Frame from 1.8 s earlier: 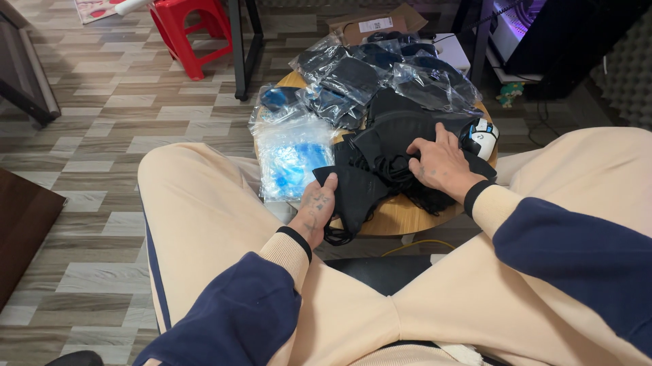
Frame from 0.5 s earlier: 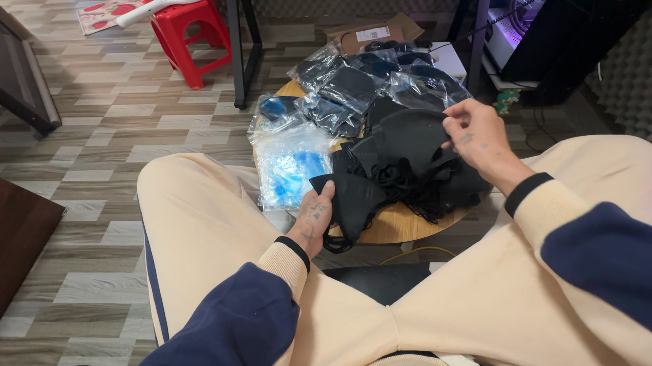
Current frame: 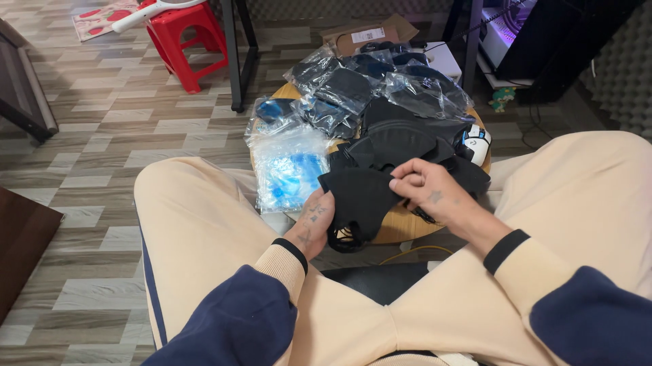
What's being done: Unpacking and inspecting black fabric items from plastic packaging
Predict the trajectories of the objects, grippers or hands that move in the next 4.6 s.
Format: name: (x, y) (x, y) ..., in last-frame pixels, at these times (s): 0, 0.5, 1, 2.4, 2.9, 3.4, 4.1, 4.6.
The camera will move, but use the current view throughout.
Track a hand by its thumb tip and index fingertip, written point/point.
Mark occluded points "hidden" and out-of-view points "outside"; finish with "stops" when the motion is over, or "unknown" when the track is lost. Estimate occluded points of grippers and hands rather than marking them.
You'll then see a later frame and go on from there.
stack of black fabric masks: (351, 205) (358, 210) (363, 209) (356, 201) (350, 198) (351, 197) (338, 191) (350, 204)
black fabric mask: (361, 196) (368, 202) (366, 204) (357, 198) (351, 195) (352, 194) (339, 189) hidden
black fabric mask: (395, 142) (395, 142) (395, 142) (395, 142) (395, 142) (391, 142) (412, 137) (359, 192)
left hand: (349, 170)/(341, 178) (364, 166)/(360, 187) (366, 163)/(351, 179) (344, 177)/(339, 187) (337, 178)/(329, 182) (338, 177)/(330, 181) (322, 172)/(312, 176) (357, 173)/(349, 178)
right hand: (392, 188)/(392, 178) (393, 190)/(398, 190) (388, 189)/(384, 196) (393, 185)/(392, 181) (404, 167)/(405, 158) (405, 162)/(407, 153) (445, 122)/(441, 116) (391, 181)/(391, 176)

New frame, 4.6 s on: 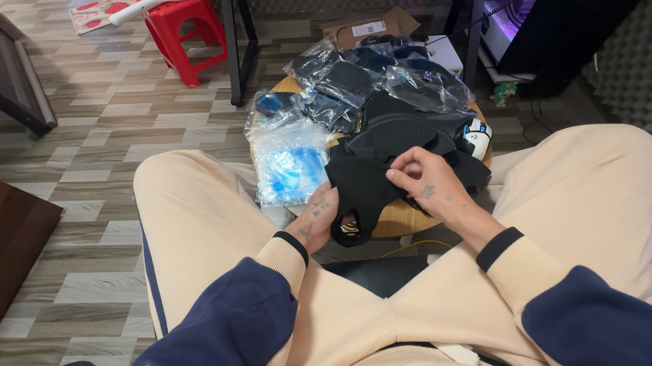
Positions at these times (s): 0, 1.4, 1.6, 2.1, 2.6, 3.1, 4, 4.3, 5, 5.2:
stack of black fabric masks: (351, 198) (365, 195) (370, 199) (348, 192) (349, 193) (350, 194) (340, 187) (354, 200) (363, 201) (365, 200)
black fabric mask: (361, 186) (368, 190) (373, 195) (349, 190) (350, 190) (350, 191) (341, 185) hidden hidden hidden
black fabric mask: hidden (396, 138) (396, 138) (396, 138) (396, 138) (393, 137) (405, 145) (360, 190) (369, 194) (369, 194)
left hand: (359, 167)/(350, 172) (326, 144)/(355, 144) (371, 170)/(370, 178) (335, 174)/(326, 181) (334, 176)/(325, 181) (332, 176)/(325, 181) (320, 174)/(315, 181) (352, 169)/(344, 173) (354, 157)/(356, 178) (359, 164)/(347, 182)
right hand: (392, 176)/(393, 170) (389, 174)/(381, 188) (391, 175)/(385, 181) (402, 174)/(400, 169) (400, 161)/(401, 150) (408, 147)/(411, 140) (435, 131)/(432, 132) (392, 180)/(392, 173) (394, 182)/(400, 177) (393, 177)/(394, 179)

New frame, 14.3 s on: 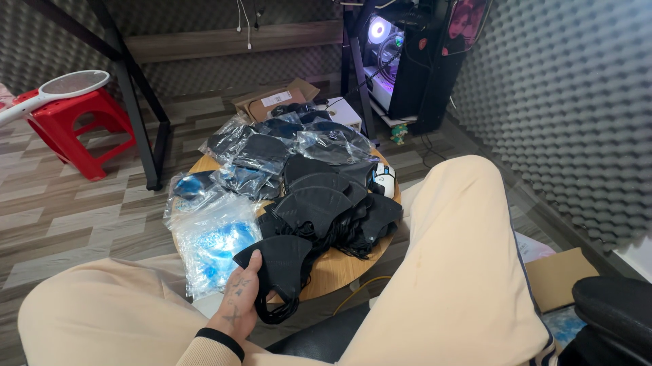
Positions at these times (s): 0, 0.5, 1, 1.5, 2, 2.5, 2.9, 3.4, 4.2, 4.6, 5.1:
stack of black fabric masks: (279, 264) (279, 261) (273, 257) (276, 261) (280, 260) (276, 257) (283, 267) (286, 273) (290, 265) (294, 265) (281, 269)
black fabric mask: (312, 206) (312, 206) (312, 206) (312, 206) (309, 207) (327, 226) (289, 257) (292, 263) (292, 260) (295, 261) (281, 266)
left hand: (255, 251)/(260, 260) (256, 247)/(266, 257) (252, 240)/(251, 250) (252, 242)/(254, 249) (257, 244)/(258, 251) (257, 239)/(256, 247) (271, 241)/(273, 244) (252, 230)/(267, 246) (247, 232)/(274, 222) (275, 242)/(281, 248) (260, 252)/(257, 257)

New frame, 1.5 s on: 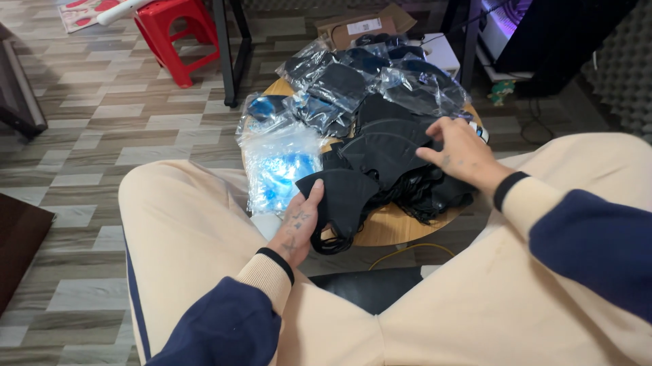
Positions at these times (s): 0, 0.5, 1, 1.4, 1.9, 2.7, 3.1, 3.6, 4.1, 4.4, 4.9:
stack of black fabric masks: (341, 199) (345, 199) (342, 196) (348, 207) (351, 214) (357, 207) (359, 208) (344, 208) (345, 209) (345, 209) (342, 198)
black fabric mask: (380, 154) (384, 153) (404, 178) (357, 199) (359, 206) (360, 202) (361, 205) (345, 205) (346, 206) (346, 206) (343, 195)
black fabric mask: hidden hidden hidden hidden hidden (389, 147) (389, 147) (389, 147) (385, 144) (389, 148) (432, 129)
left hand: (324, 174)/(321, 182) (327, 178)/(323, 185) (329, 173)/(324, 181) (344, 179)/(341, 183) (330, 162)/(335, 182) (324, 164)/(350, 160) (349, 180)/(349, 188) (328, 186)/(322, 191) (327, 187)/(319, 192) (326, 187)/(319, 192) (324, 174)/(315, 181)
right hand: (418, 153)/(430, 135) (411, 156)/(419, 140) (432, 165)/(425, 158) (386, 184)/(388, 179) (387, 191)/(389, 182) (379, 183)/(371, 194) (375, 181)/(372, 186) (401, 159)/(404, 149) (405, 155)/(411, 143) (422, 145)/(428, 136) (463, 120)/(461, 116)

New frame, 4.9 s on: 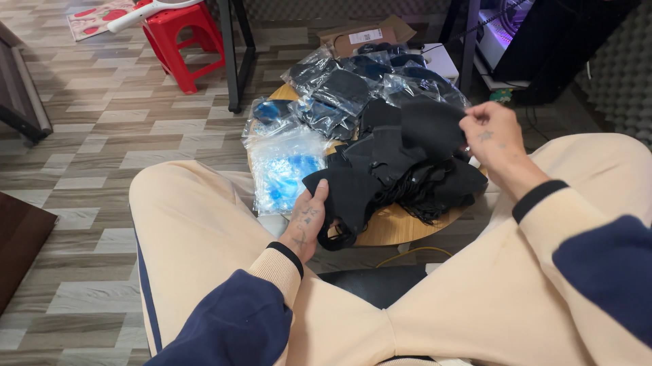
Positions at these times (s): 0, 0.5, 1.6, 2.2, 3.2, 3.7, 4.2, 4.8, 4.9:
stack of black fabric masks: (345, 197) (355, 208) (365, 204) (364, 205) (340, 199) (341, 199) (346, 205) (357, 209) (357, 209)
black fabric mask: (432, 129) (363, 201) (368, 199) (366, 203) (341, 197) (341, 196) hidden hidden hidden
black fabric mask: hidden (390, 150) (390, 150) (390, 150) (385, 151) (412, 142) (354, 195) (367, 202) (368, 203)
left hand: (329, 172)/(319, 181) (349, 173)/(339, 180) (331, 165)/(349, 159) (359, 181)/(358, 189) (322, 183)/(310, 189) (324, 179)/(311, 186) (340, 176)/(329, 177) (347, 164)/(348, 185) (345, 161)/(347, 184)
right hand: (461, 123)/(459, 119) (394, 192)/(396, 185) (392, 185)/(384, 197) (384, 179)/(380, 183) (409, 159)/(414, 149) (440, 127)/(438, 120) (389, 181)/(383, 173) (392, 194)/(394, 189) (391, 194)/(395, 188)

